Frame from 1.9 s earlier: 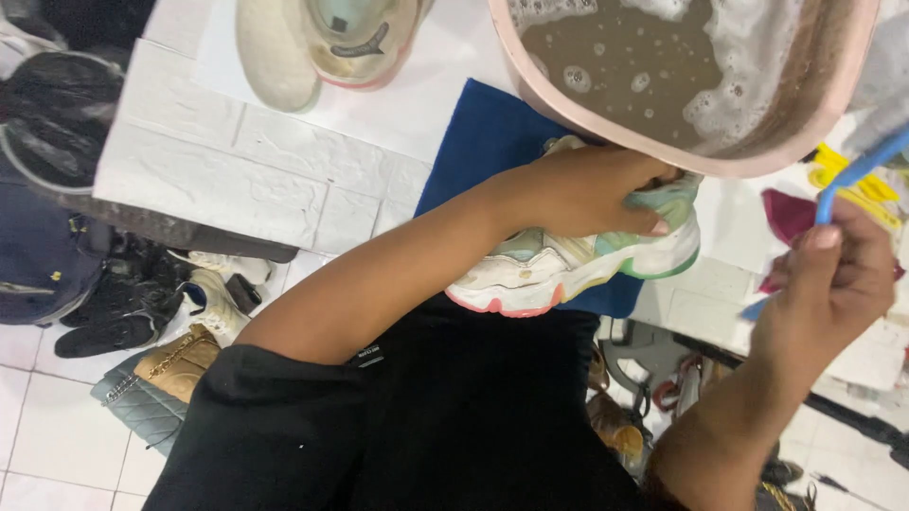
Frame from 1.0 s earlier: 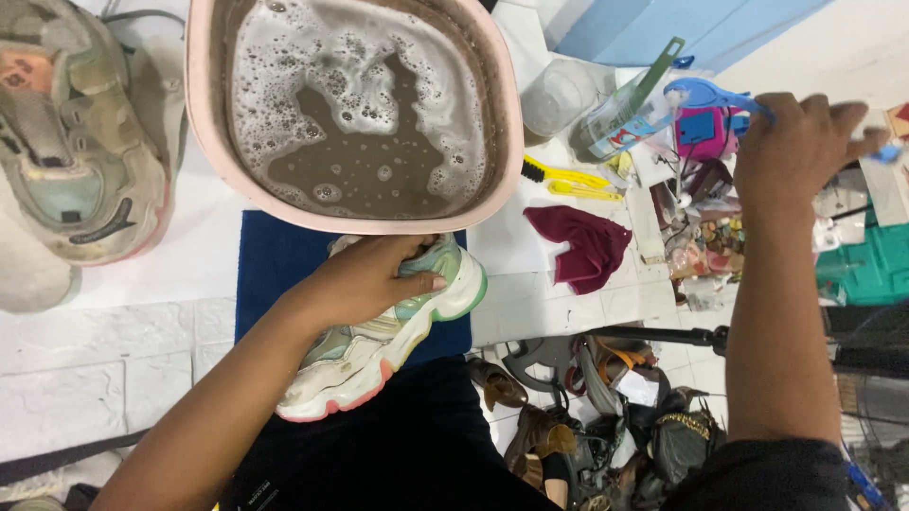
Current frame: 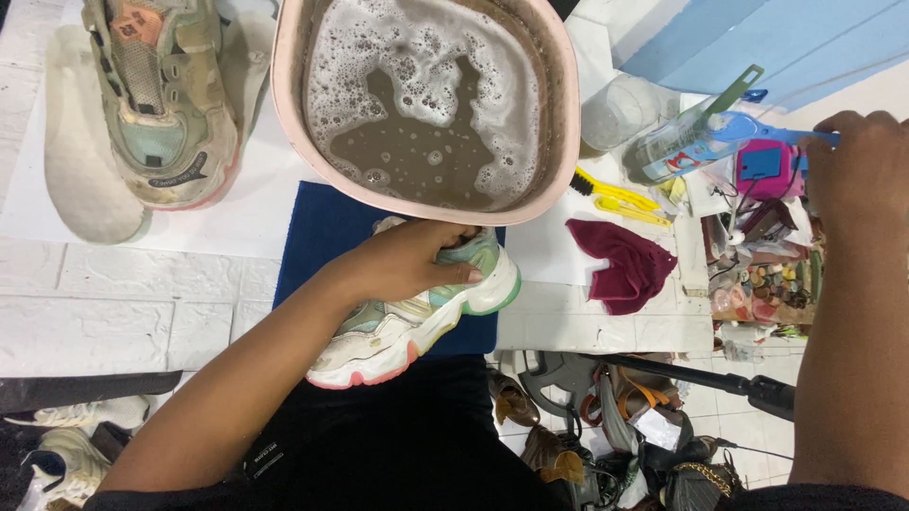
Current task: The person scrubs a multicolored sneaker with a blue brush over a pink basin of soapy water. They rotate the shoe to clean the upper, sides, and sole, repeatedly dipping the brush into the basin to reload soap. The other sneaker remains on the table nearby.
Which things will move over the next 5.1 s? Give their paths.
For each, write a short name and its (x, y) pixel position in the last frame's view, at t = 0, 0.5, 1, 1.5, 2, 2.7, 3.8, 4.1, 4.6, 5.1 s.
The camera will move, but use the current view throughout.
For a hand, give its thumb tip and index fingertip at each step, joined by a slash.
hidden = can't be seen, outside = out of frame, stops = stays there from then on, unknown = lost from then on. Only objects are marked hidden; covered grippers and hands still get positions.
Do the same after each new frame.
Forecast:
blue scrub brush: (812, 136) (811, 165) (802, 165) (554, 331) (500, 333) (482, 337) (486, 342) (466, 371) (482, 359) (499, 342)
left hand: (477, 275)/(467, 255) (477, 279)/(483, 243) (475, 281)/(486, 225) (474, 284)/(473, 247) (469, 282)/(478, 237) (473, 283)/(480, 238) (470, 285)/(483, 241) (473, 284)/(487, 233) (468, 285)/(479, 242) (469, 282)/(476, 240)
right hand: (814, 131)/(826, 132) (803, 155)/(814, 171) (798, 163)/(801, 165) (535, 321)/(543, 321) (476, 321)/(487, 329) (458, 328)/(470, 333) (468, 332)/(479, 343) (430, 353)/(455, 366) (464, 348)/(481, 358) (475, 332)/(488, 341)

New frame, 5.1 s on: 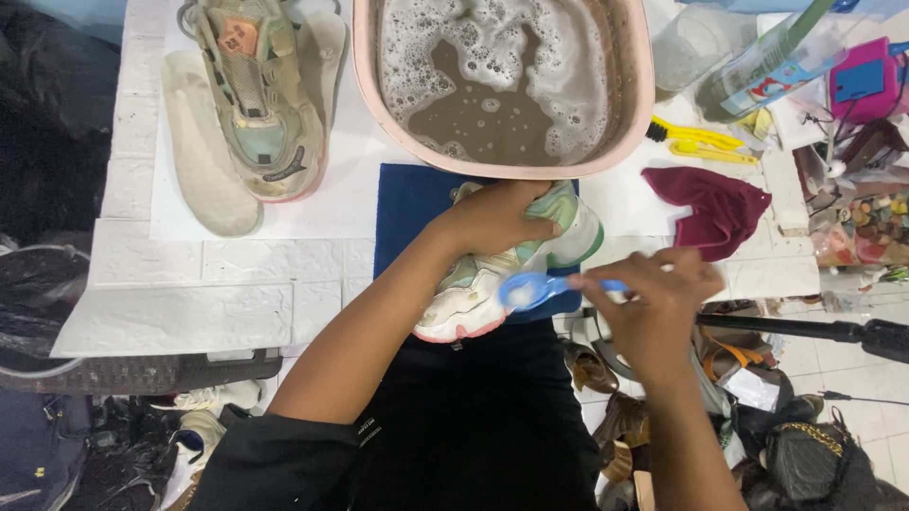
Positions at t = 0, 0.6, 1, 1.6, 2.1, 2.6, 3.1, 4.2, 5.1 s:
wet multicolored sneaker: (506, 267) (506, 266) (507, 265) (506, 265) (503, 262) (504, 263) (503, 261) (514, 252) (526, 250)
blue scrub brush: (596, 284) (594, 290) (544, 312) (555, 310) (577, 290) (572, 298) (529, 317) (566, 293) (621, 240)
left hand: (559, 230)/(558, 193) (562, 232)/(555, 197) (568, 234)/(557, 196) (561, 232)/(562, 192) (558, 230)/(559, 200) (556, 227)/(555, 199) (556, 229)/(558, 194) (583, 221)/(571, 189) (598, 202)/(567, 197)
right hand: (571, 277)/(586, 284) (575, 283)/(589, 287) (524, 306)/(539, 307) (532, 298)/(546, 304) (554, 283)/(574, 288) (548, 292)/(569, 293) (508, 307)/(529, 313) (551, 281)/(569, 287) (611, 228)/(630, 236)

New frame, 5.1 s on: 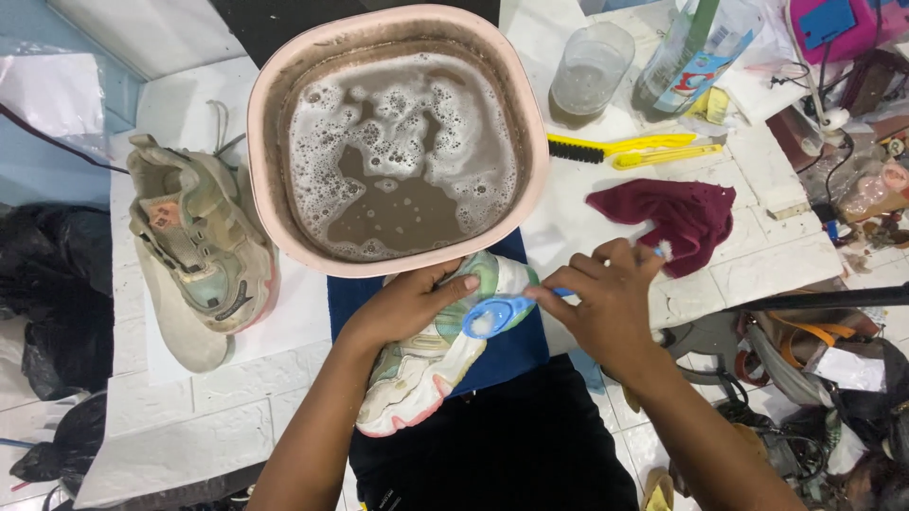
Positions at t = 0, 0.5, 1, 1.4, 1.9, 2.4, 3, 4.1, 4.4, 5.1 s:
wet multicolored sneaker: (440, 341) (441, 340) (442, 346) (444, 344) (444, 343) (438, 348) (443, 344) (459, 347) (459, 343) (445, 347)
blue scrub brush: (557, 291) (559, 281) (559, 256) (567, 235) (556, 264) (548, 286) (564, 224) (551, 263) (547, 251) (601, 258)
left hand: (488, 282)/(482, 269) (485, 282)/(486, 265) (481, 285)/(486, 274) (472, 289)/(477, 281) (481, 292)/(487, 277) (476, 289)/(484, 271) (473, 289)/(482, 270) (490, 317)/(485, 316) (490, 314)/(480, 314) (478, 301)/(478, 289)
right hand: (546, 281)/(564, 285) (531, 282)/(552, 285) (534, 263)/(551, 263) (543, 242)/(556, 241) (534, 277)/(546, 272) (521, 296)/(528, 296) (541, 223)/(552, 222) (521, 269)/(543, 271) (521, 251)/(547, 257) (579, 234)/(599, 257)

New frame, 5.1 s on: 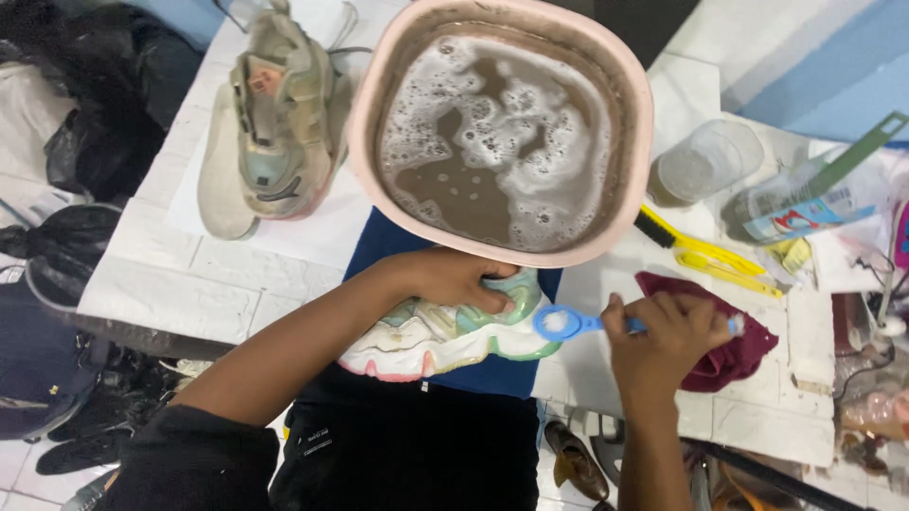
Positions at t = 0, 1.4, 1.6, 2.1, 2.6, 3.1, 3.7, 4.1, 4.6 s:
wet multicolored sneaker: (447, 329) (428, 373) (400, 391) (364, 86) outside outside outside outside outside
blue scrub brush: (632, 325) (587, 460) (600, 439) (570, 392) (604, 322) (595, 186) outside outside outside
left hand: (500, 304)/(503, 294) (497, 378)/(460, 338) (462, 375)/(406, 346) outside outside outside outside outside outside
right hand: (623, 292)/(631, 323) (594, 422)/(574, 444) (607, 428)/(586, 437) (588, 377)/(549, 385) (591, 327)/(588, 306) (584, 182)/(584, 178) outside outside outside

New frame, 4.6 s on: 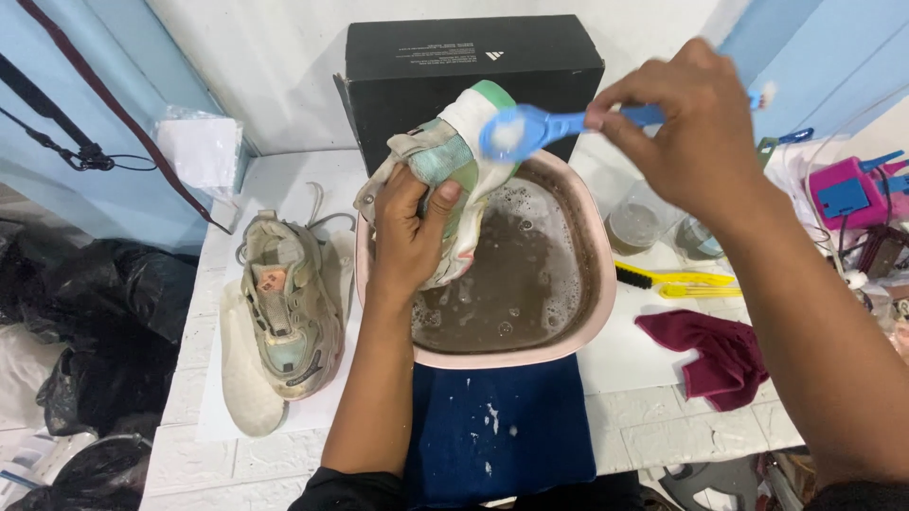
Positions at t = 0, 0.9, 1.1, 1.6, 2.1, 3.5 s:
wet multicolored sneaker: (452, 182) (435, 174) (441, 177) (436, 174) (430, 176) (418, 169)
blue scrub brush: (614, 119) (611, 137) (589, 110) (595, 136) (572, 208) (556, 251)
left hand: (452, 182)/(458, 156) (412, 168)/(428, 155) (416, 169)/(426, 141) (409, 166)/(427, 150) (406, 164)/(422, 144) (388, 163)/(407, 148)
right hand: (588, 115)/(595, 115) (589, 141)/(600, 128) (561, 112)/(574, 102) (559, 136)/(579, 131) (556, 206)/(556, 198) (538, 253)/(544, 247)

